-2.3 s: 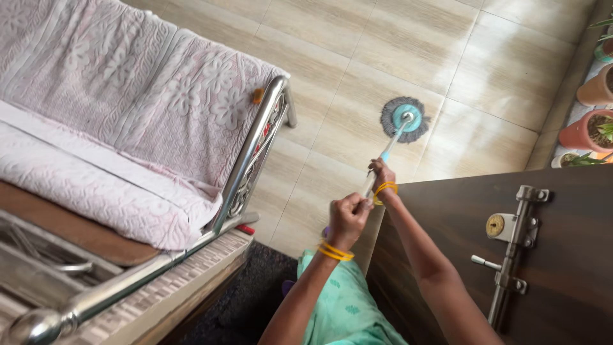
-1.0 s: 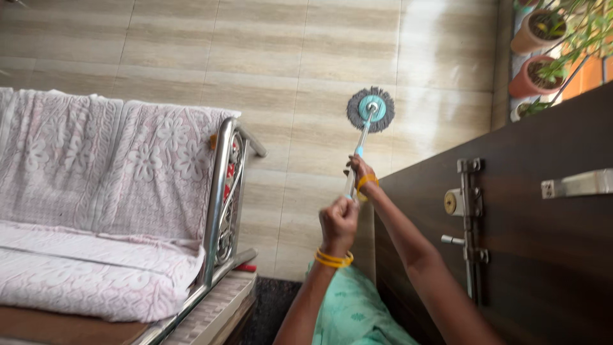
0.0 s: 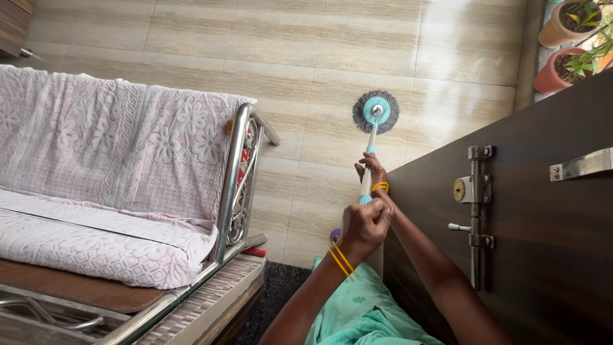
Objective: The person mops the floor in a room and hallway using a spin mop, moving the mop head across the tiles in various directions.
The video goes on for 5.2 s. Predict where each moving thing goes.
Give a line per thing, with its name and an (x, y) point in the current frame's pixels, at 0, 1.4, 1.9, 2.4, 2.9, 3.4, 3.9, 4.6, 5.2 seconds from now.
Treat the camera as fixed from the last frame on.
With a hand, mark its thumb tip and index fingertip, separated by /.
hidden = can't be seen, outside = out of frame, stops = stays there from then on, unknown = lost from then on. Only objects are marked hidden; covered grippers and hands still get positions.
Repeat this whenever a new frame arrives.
spin mop with turquoise and gray head: (376, 111) (375, 105) (386, 130) (358, 140) (303, 122) (342, 60) (378, 107) (245, 282) (225, 239)
left hand: (389, 207)/(382, 213) (360, 188)/(355, 200) (360, 191)/(354, 203) (309, 223)/(311, 233) (259, 241)/(267, 246) (317, 153)/(323, 160) (329, 178)/(330, 185) outside outside
right hand: (355, 161)/(360, 159) (349, 161)/(350, 156) (351, 174)/(355, 172) (322, 191)/(325, 186) (292, 197)/(289, 193) (341, 136)/(337, 131) (351, 162)/(354, 159) (248, 314)/(248, 309) (247, 287)/(244, 284)

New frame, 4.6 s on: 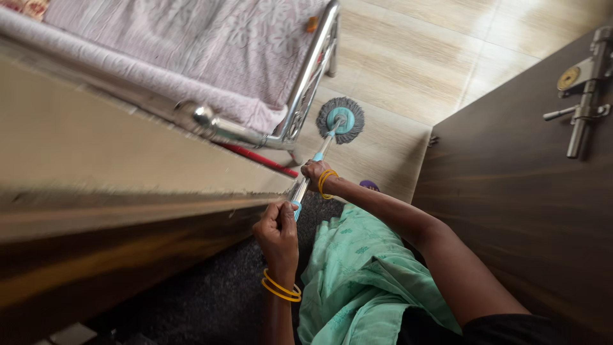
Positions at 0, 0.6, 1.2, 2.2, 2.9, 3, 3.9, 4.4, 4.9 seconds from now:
spin mop with turquoise and gray head: (340, 121) (321, 87) (387, 55) (410, 148) (388, 223) (390, 216) (322, 112) (284, 173) (274, 279)
left hand: (289, 203)/(295, 208) (276, 189)/(285, 194) (358, 141)/(362, 147) (338, 200)/(338, 210) (296, 175)/(302, 189) (305, 176)/(307, 190) (317, 221)/(326, 219) (278, 272)/(290, 266) outside
right hand: (308, 181)/(309, 176) (308, 162)/(306, 158) (370, 131)/(368, 127) (359, 182)/(358, 177) (337, 185)/(338, 190) (339, 182)/(340, 185) (327, 174)/(321, 171) (305, 209)/(301, 207) (274, 288)/(274, 286)

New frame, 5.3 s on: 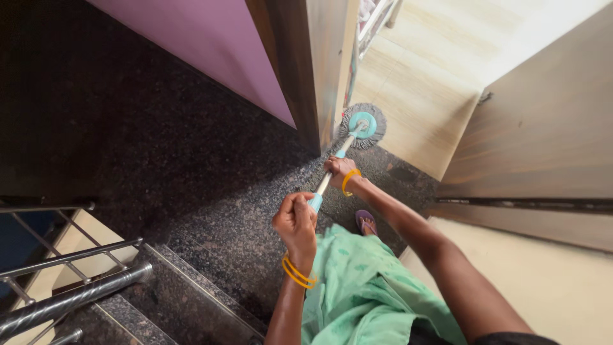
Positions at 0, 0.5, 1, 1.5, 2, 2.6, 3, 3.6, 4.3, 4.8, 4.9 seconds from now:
spin mop with turquoise and gray head: (362, 126) (388, 85) (437, 75) (440, 143) (410, 207) (379, 167) (340, 158) (402, 184) (366, 213) (283, 275) (285, 272)
dark gray doormat: (354, 203) (354, 203) (354, 203) (354, 203) (354, 203) (354, 203) (354, 203) (354, 203) (354, 211) (310, 256) (308, 250)
left hand: (304, 196)/(314, 198) (347, 169)/(355, 174) (386, 142)/(392, 153) (364, 193)/(369, 206) (315, 249)/(320, 259) (295, 243)/(304, 250) (281, 251)/(290, 258) (308, 226)/(315, 237) (273, 307)/(280, 311) outside outside
right hand: (327, 173)/(328, 169) (362, 152)/(361, 148) (396, 139)/(394, 135) (384, 185)/(387, 182) (342, 224)/(351, 220) (330, 207)/(330, 203) (313, 209)/(313, 206) (349, 211)/(351, 210) (322, 251)/(322, 248) (262, 294)/(264, 292) (263, 292)/(265, 289)

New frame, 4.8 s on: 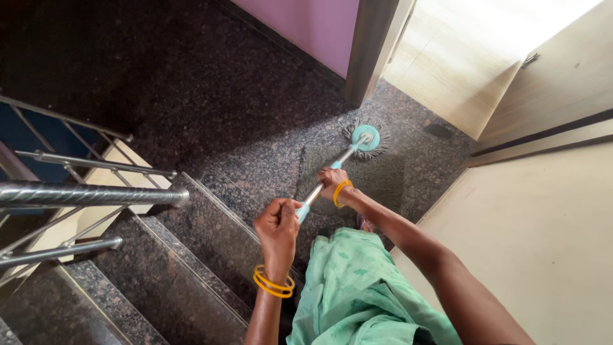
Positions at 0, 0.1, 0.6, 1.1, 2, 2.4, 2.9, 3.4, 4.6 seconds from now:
spin mop with turquoise and gray head: (365, 138) (367, 136) (389, 89) (438, 89) (402, 156) (314, 135) (361, 128) (453, 131) (340, 137)
dark gray doormat: (352, 184) (351, 178) (351, 178) (351, 178) (336, 182) (297, 204) (288, 191) stops
left hand: (291, 201)/(300, 208) (291, 203)/(299, 208) (342, 179)/(347, 181) (359, 151)/(364, 161) (308, 180)/(310, 190) (243, 195)/(252, 197) (251, 182)/(259, 189) (364, 147)/(367, 160) (203, 140)/(211, 151)
right hand: (322, 187)/(324, 184) (323, 185)/(325, 181) (357, 156)/(357, 151) (382, 151)/(382, 146) (331, 181)/(336, 180) (280, 182)/(284, 177) (311, 177)/(312, 174) (390, 162)/(391, 162) (273, 158)/(277, 156)

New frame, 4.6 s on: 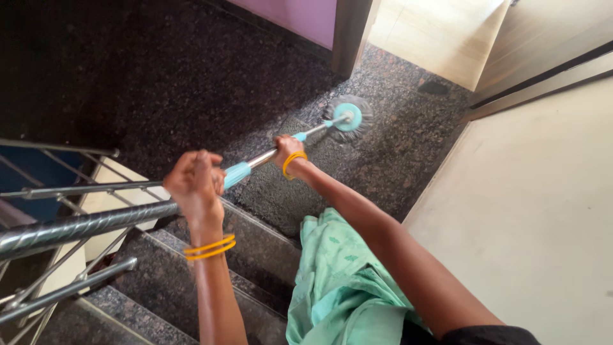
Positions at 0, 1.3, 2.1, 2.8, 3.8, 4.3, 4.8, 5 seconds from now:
spin mop with turquoise and gray head: (347, 117) (449, 112) (305, 90) (234, 56) (333, 104) (424, 116) (446, 155) (441, 149)
left hand: (209, 153)/(220, 163) (352, 129)/(356, 141) (260, 182)/(266, 182) (270, 154)/(274, 151) (216, 154)/(228, 160) (311, 135)/(319, 145) (427, 35)/(423, 56) (490, 8)/(486, 14)
right hand: (275, 151)/(278, 147) (375, 145)/(381, 141) (287, 158)/(290, 149) (276, 119)/(268, 116) (288, 141)/(287, 139) (351, 146)/(355, 142) (384, 123)/(392, 124) (400, 111)/(409, 111)

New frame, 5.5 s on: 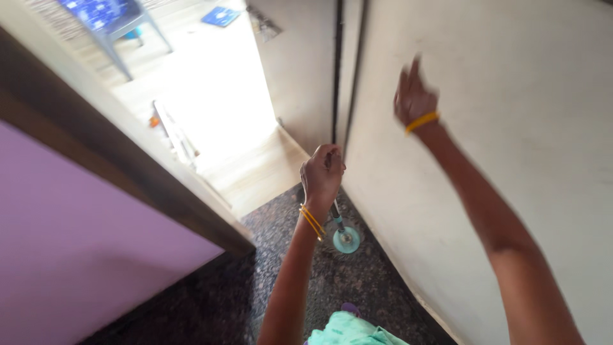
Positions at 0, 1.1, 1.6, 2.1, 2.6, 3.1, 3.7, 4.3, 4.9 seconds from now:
spin mop with turquoise and gray head: (346, 239) (347, 230) (304, 260) (299, 280) (296, 287) (282, 292) outside outside outside
left hand: (338, 151)/(338, 148) (347, 151)/(353, 150) (258, 228)/(271, 230) (196, 296)/(211, 304) (195, 270)/(206, 273) (174, 283)/(188, 293) outside outside outside
right hand: (403, 91)/(408, 70) (347, 219)/(362, 217) (303, 252)/(310, 247) (288, 293)/(290, 288) (280, 289)/(286, 284) (277, 295)/(278, 293) (237, 341)/(237, 341) outside outside

